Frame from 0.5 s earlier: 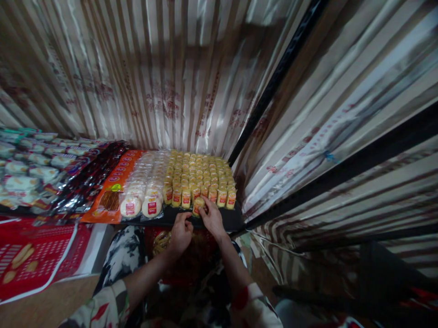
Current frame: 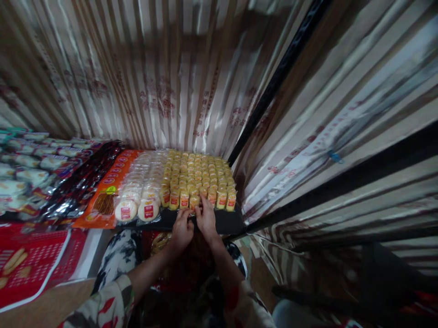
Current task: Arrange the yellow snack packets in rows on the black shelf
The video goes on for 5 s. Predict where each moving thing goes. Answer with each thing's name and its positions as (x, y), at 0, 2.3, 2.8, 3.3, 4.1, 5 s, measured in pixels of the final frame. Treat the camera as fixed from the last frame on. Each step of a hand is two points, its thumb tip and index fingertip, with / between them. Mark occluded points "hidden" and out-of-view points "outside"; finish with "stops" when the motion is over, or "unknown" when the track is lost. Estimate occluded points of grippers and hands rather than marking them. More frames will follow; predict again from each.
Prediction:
yellow snack packet with red label: hidden hidden hidden hidden (174, 239) (190, 232)

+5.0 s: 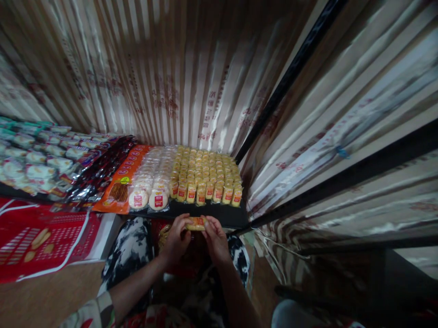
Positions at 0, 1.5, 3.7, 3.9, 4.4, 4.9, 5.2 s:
yellow snack packet with red label: (196, 223) (211, 195) stops
left hand: (186, 233)/(193, 225) (205, 216)/(214, 205) unknown
right hand: (208, 221)/(207, 218) (215, 202)/(216, 201) (178, 248)/(175, 250) unknown

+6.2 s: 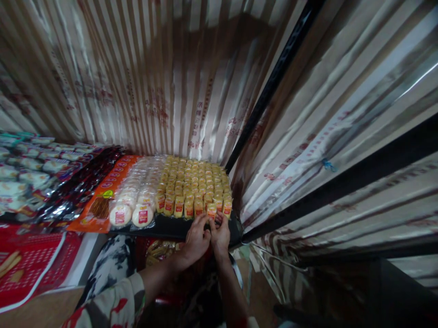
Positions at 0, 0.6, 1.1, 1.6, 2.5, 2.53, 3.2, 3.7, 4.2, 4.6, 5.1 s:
left hand: (205, 232)/(210, 218) (202, 231)/(209, 218) (202, 230)/(208, 219) (178, 262)/(186, 264) unknown
right hand: (212, 218)/(216, 212) (211, 219)/(210, 214) (212, 219)/(209, 212) (195, 237)/(193, 229) unknown

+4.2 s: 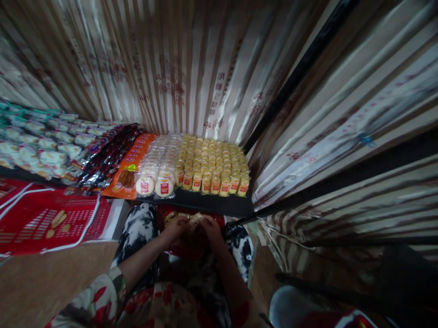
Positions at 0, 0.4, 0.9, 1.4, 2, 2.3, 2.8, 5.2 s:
yellow snack packet with red label: (194, 220) (199, 219) (202, 217) (208, 211) (235, 200) (235, 191) (235, 192) (235, 189)
left hand: (189, 225)/(190, 222) (194, 225)/(195, 220) (194, 222)/(197, 210) (203, 219)/(203, 210) (223, 213)/(229, 203) (231, 212)/(239, 201) (234, 208)/(239, 201) (180, 227)/(182, 229)
right hand: (200, 220)/(199, 217) (206, 217)/(205, 214) (213, 217)/(212, 210) (218, 216)/(221, 207) (237, 205)/(240, 198) (239, 199)/(240, 192) (238, 199)/(237, 196) unknown

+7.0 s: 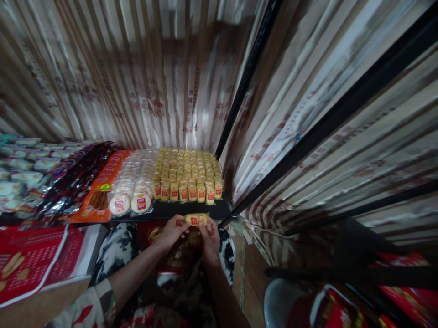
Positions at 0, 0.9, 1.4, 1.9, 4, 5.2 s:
yellow snack packet with red label: (196, 220) (217, 206) (223, 196) (221, 195) stops
left hand: (189, 223)/(187, 223) (215, 208)/(215, 205) (223, 203)/(224, 195) (220, 207)/(223, 197) (172, 236)/(172, 236) (172, 235)/(169, 226)
right hand: (201, 222)/(204, 217) (217, 219)/(219, 206) (216, 212)/(225, 200) (217, 209)/(219, 198) (175, 245)/(172, 238) (184, 228)/(187, 218)

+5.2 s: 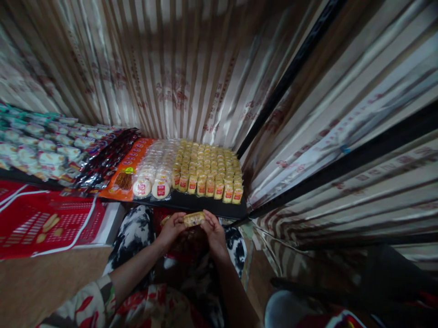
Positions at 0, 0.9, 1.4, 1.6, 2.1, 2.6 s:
yellow snack packet with red label: (194, 219) (197, 219) (204, 213) (200, 204) (210, 194) (211, 194)
left hand: (189, 225)/(186, 216) (185, 223)/(189, 213) (202, 218)/(202, 209) (198, 207)/(197, 200) (207, 198)/(207, 191) (205, 199)/(206, 192)
right hand: (202, 220)/(204, 212) (206, 215)/(205, 207) (212, 213)/(217, 203) (211, 214)/(210, 206) (214, 206)/(211, 197) (214, 205)/(213, 195)

